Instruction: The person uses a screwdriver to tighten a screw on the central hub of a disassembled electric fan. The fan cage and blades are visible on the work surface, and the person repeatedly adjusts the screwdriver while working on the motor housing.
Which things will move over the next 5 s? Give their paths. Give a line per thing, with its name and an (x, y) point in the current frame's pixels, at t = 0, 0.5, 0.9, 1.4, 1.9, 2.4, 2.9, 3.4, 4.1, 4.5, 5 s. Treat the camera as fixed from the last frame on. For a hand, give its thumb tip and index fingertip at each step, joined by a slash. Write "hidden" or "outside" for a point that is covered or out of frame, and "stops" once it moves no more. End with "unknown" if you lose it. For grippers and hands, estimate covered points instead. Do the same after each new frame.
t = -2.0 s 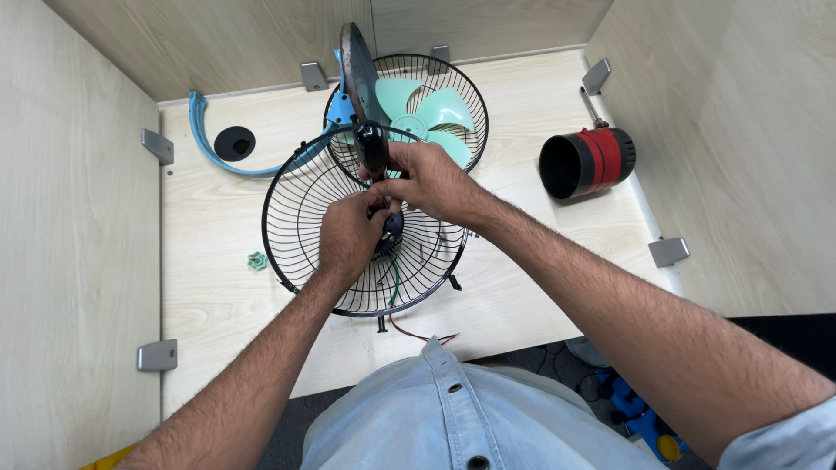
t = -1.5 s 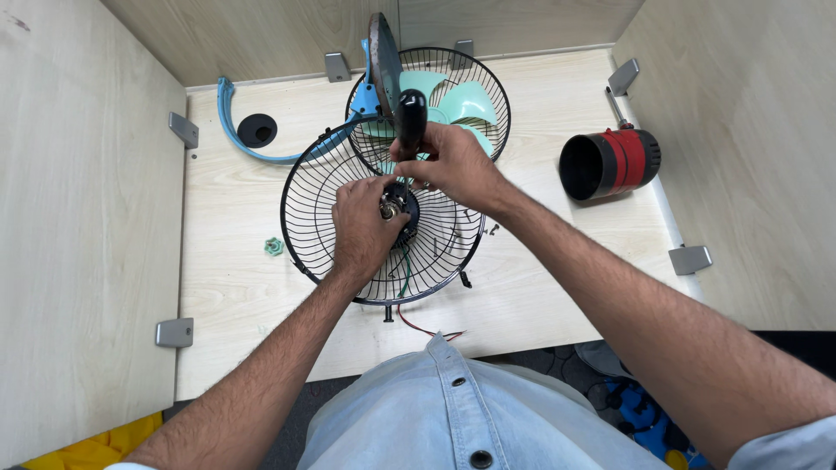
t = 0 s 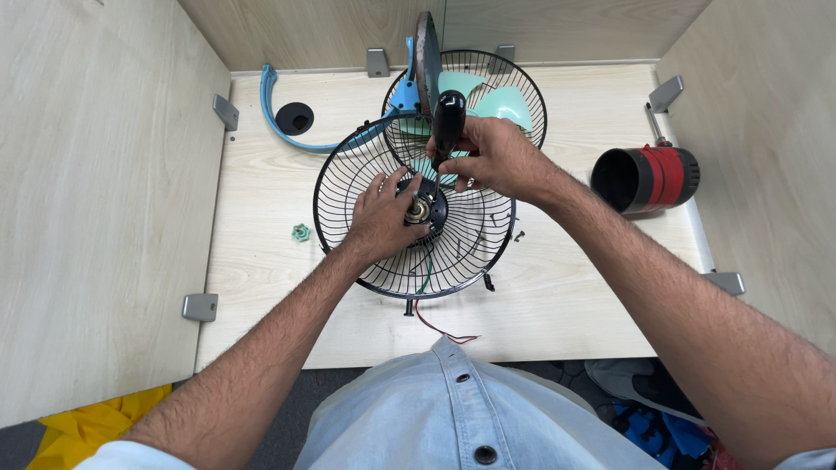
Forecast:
black-handled screwdriver: (447, 137) (444, 138) (444, 137) (494, 108) (564, 202) (537, 226) (520, 231) stops
small metal screw: hidden hidden hidden hidden (462, 252) (462, 252) (462, 252) (470, 257) (485, 207) (498, 165) (407, 181)
left hand: (428, 234)/(416, 179) (429, 234)/(417, 176) (430, 234)/(418, 179) (374, 197)/(360, 158) (346, 202)/(311, 188) (327, 200)/(332, 194) (328, 202)/(333, 196) (341, 207)/(331, 200) (364, 228)/(335, 204) (353, 223)/(328, 201) (324, 200)/(313, 178)
right hand: (443, 165)/(439, 149) (442, 166)/(448, 150) (441, 166)/(452, 139) (477, 130)/(484, 119) (553, 200)/(555, 209) (526, 231)/(549, 236) (472, 238)/(469, 235) (480, 254)/(482, 256) (550, 196)/(549, 186) (503, 173)/(497, 165) (415, 184)/(409, 178)

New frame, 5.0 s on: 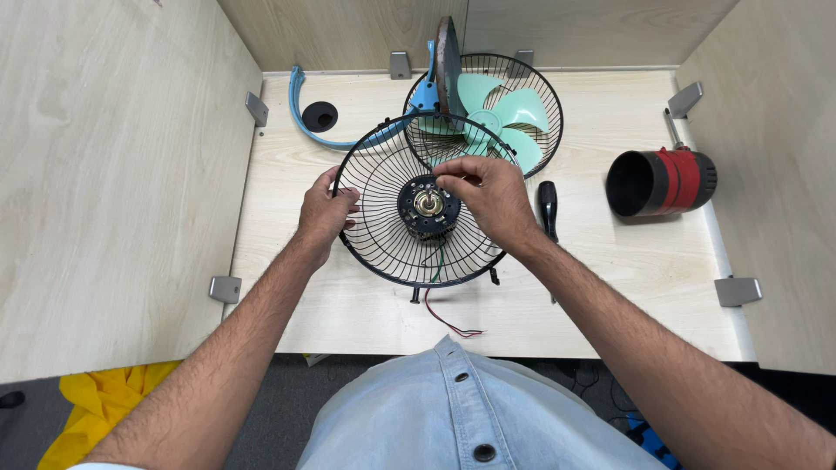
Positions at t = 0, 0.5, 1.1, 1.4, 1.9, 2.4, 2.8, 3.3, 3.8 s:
black-handled screwdriver: (550, 228) (550, 228) (550, 228) (550, 228) (550, 228) (550, 228) (546, 219) (556, 208) (543, 106)
small metal screw: (436, 178) (422, 199) (418, 212) (416, 210) (425, 209) stops
left hand: (351, 194)/(340, 172) (368, 186)/(361, 164) (421, 231)/(409, 211) (432, 226)/(413, 209) (427, 215)/(418, 211) (427, 214)/(416, 214) (424, 211)/(418, 211) stops
right hand: (444, 180)/(438, 174) (426, 200)/(427, 199) (424, 213)/(430, 210) (418, 216)/(429, 212) (515, 155)/(511, 159) (538, 222)/(530, 218) (548, 233)/(578, 221) (575, 232)/(577, 235) (603, 130)/(579, 122)

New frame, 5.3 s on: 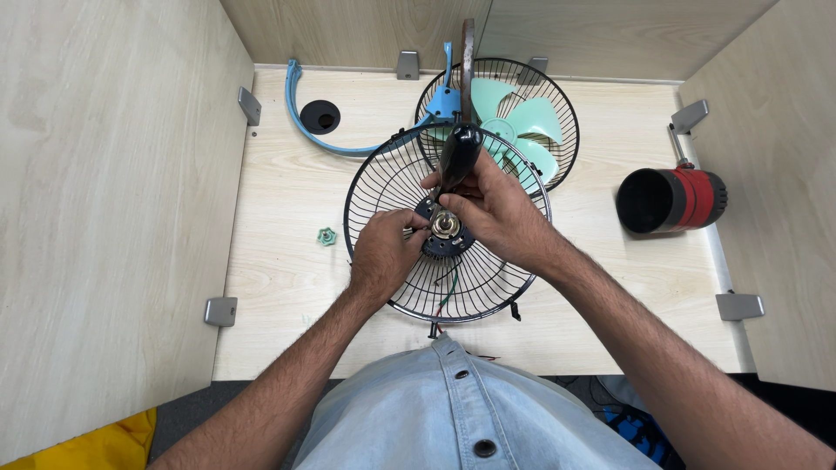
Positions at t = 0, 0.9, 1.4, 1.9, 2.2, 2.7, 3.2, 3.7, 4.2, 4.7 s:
black-handled screwdriver: (449, 176) (438, 191) (437, 189) (428, 189) (435, 191) (430, 183) (422, 187) (425, 186) (424, 196) (427, 194)
right hand: (449, 196)/(441, 166) (426, 213)/(427, 188) (425, 211)/(420, 188) (416, 213)/(411, 194) (421, 211)/(429, 191) (423, 201)/(424, 179) (422, 203)/(421, 182) (418, 208)/(414, 185) (416, 216)/(413, 196) (418, 213)/(418, 199)

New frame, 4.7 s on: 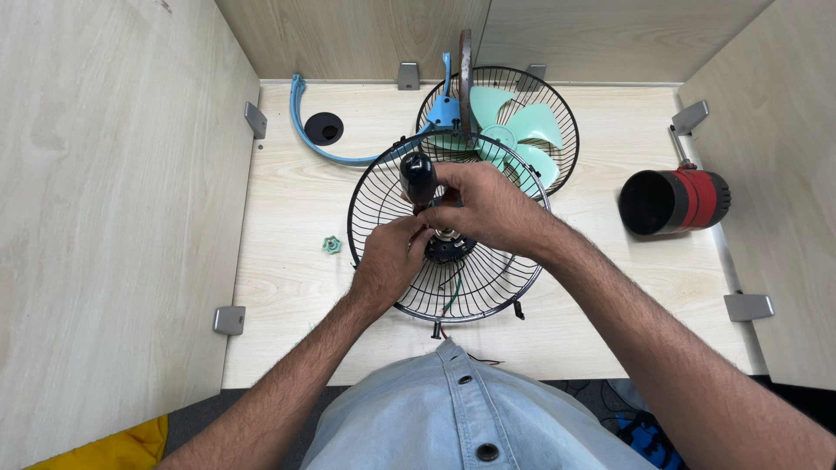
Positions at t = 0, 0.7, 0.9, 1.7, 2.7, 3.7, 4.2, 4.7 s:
right hand: (420, 217)/(420, 204) (416, 228)/(416, 206) (412, 226)/(425, 206) (412, 226)/(423, 208) (410, 222)/(405, 203) (413, 216)/(404, 193) (407, 212)/(421, 187) (414, 221)/(413, 201)

